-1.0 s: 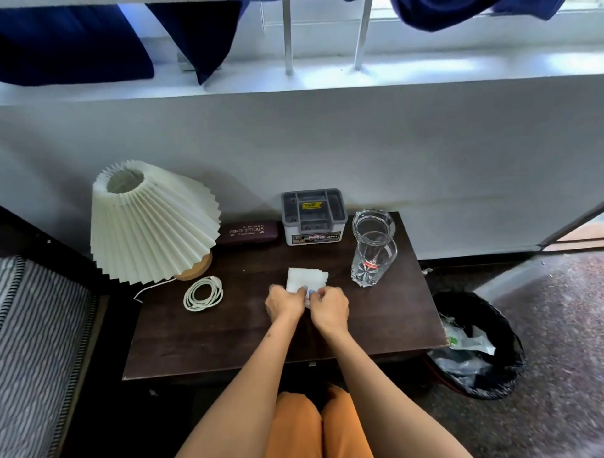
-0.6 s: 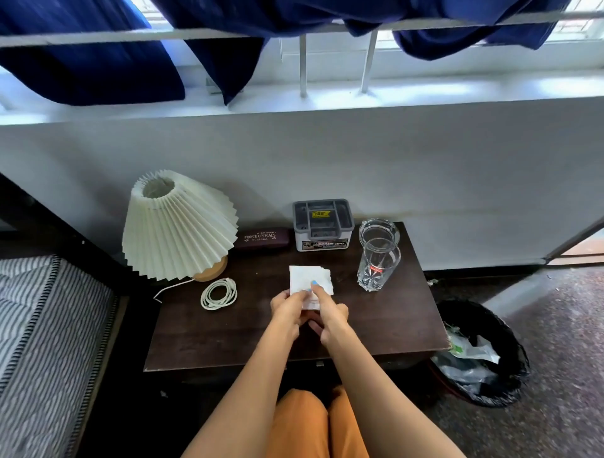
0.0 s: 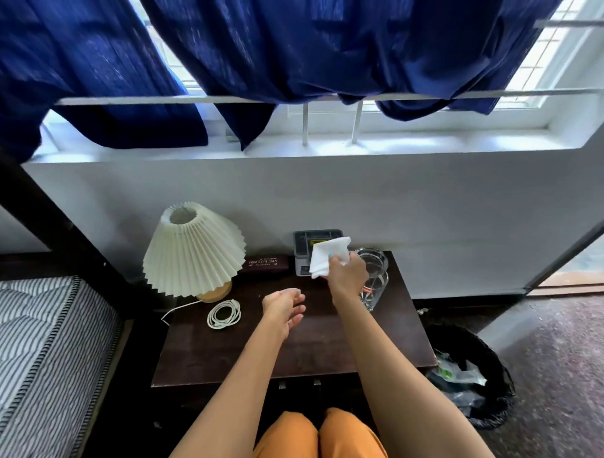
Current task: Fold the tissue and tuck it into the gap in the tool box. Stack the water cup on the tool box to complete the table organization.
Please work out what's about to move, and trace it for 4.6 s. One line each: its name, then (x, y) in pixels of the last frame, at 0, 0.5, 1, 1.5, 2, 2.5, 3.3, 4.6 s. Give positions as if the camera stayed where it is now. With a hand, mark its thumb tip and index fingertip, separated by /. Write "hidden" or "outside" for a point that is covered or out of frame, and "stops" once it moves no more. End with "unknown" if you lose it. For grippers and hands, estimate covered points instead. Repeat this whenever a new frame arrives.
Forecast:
white tissue: (329, 255) (354, 220) (339, 230) (336, 234) (338, 241) stops
clear drinking glass: (373, 288) (373, 288) (373, 288) (373, 288) (373, 288) (370, 282) (364, 288) (377, 243)
left hand: (300, 292)/(302, 292) (302, 271)/(304, 271) (304, 278)/(306, 278) (308, 280)/(311, 280) (325, 281)/(326, 282) (354, 272)/(350, 272) (342, 280)/(347, 278) (365, 252)/(364, 239)
right hand: (335, 257)/(335, 260) (355, 238)/(349, 233) (346, 246)/(340, 245) (340, 249)/(339, 243) (379, 225)/(374, 226) (369, 311)/(372, 280) (349, 301)/(366, 280) (363, 249)/(380, 242)

